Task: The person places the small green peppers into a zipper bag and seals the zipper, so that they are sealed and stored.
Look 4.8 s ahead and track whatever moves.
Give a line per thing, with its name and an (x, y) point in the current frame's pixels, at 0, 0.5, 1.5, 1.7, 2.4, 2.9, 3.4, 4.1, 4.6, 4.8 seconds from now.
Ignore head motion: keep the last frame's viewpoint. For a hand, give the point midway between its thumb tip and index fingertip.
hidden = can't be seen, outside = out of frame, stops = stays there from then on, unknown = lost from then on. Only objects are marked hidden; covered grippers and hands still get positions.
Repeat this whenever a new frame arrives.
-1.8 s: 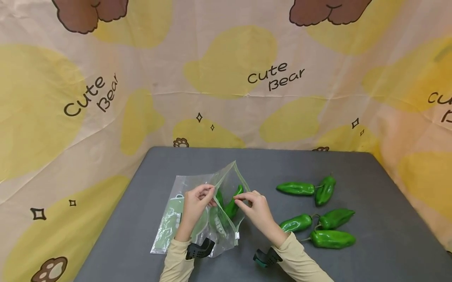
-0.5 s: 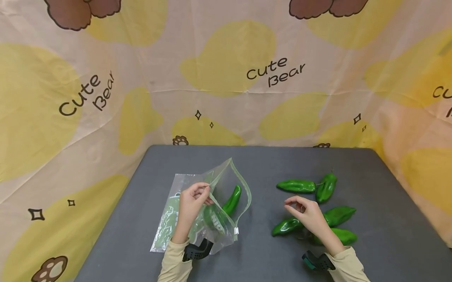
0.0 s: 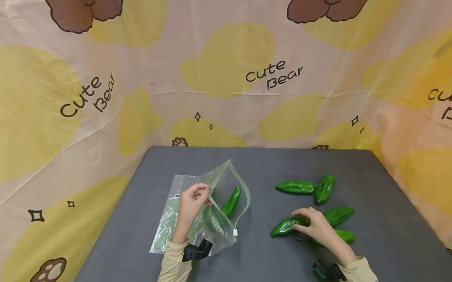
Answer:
green pepper: (290, 226) (291, 227) (290, 222) (288, 220) (287, 214) (289, 211) (291, 203) (281, 191) (267, 190) (263, 191)
right hand: (289, 221) (292, 226) (291, 225) (289, 224) (286, 218) (288, 217) (290, 211) (280, 200) (266, 197) (263, 196)

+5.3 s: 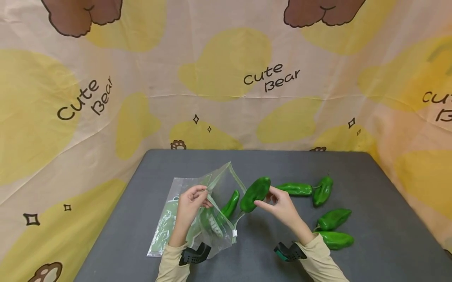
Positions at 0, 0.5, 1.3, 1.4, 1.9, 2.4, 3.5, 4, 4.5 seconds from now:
clear zipper bag: (204, 213) (205, 213) (207, 213) (207, 213) (206, 214) (205, 214) (205, 212) (210, 211) (219, 208)
green pepper: (255, 194) (246, 200) (242, 202) (240, 202) (241, 204) (235, 203) (231, 203) stops
right hand: (255, 201) (249, 202) (248, 199) (247, 199) (249, 197) (241, 198) (246, 208) (247, 205) (254, 202)

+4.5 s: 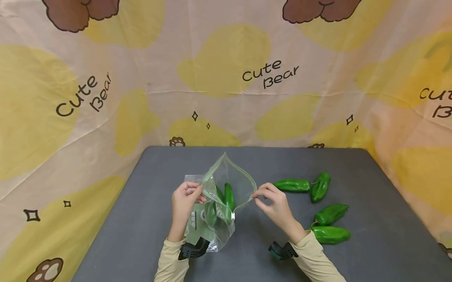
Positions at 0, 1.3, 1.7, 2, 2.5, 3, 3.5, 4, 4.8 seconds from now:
green pepper: (329, 234) (329, 234) (329, 234) (329, 234) (321, 234) (322, 236) (318, 235) (309, 227) (309, 213)
right hand: (252, 198) (305, 206) (311, 218) (313, 225) (310, 232) (311, 239) (309, 240) (301, 231) (305, 214)

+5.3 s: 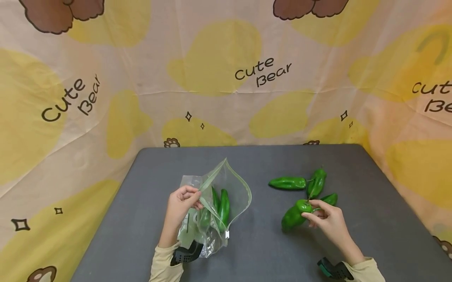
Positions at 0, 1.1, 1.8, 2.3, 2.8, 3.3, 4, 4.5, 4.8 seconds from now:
green pepper: (297, 215) (291, 199) (280, 190) (264, 187) (250, 194) (241, 202) (233, 205) (231, 205) (227, 208)
right hand: (303, 210) (301, 199) (293, 187) (277, 182) (260, 188) (248, 200) (239, 204) (237, 204) (233, 206)

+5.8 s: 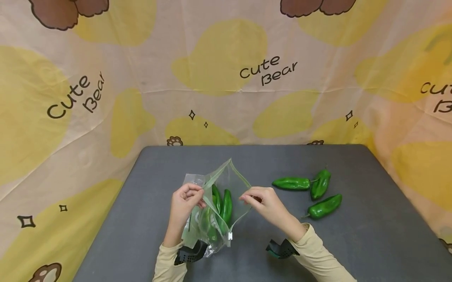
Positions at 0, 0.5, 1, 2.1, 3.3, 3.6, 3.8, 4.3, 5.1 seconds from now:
right hand: (238, 200) (249, 197) (267, 194) (297, 203) (314, 211) (314, 212) (313, 211) stops

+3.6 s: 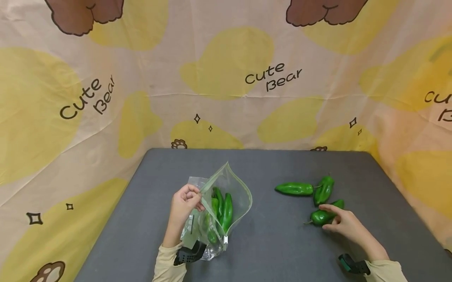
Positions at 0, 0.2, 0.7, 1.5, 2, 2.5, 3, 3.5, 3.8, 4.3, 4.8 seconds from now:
green pepper: (326, 215) (326, 213) (327, 210) (328, 215) (313, 210) (317, 209) (311, 212) (307, 214) (307, 220) (309, 209) (313, 202)
right hand: (317, 217) (317, 216) (314, 214) (314, 215) (308, 210) (306, 204) (298, 203) (295, 204) (291, 205) (288, 202) (287, 200)

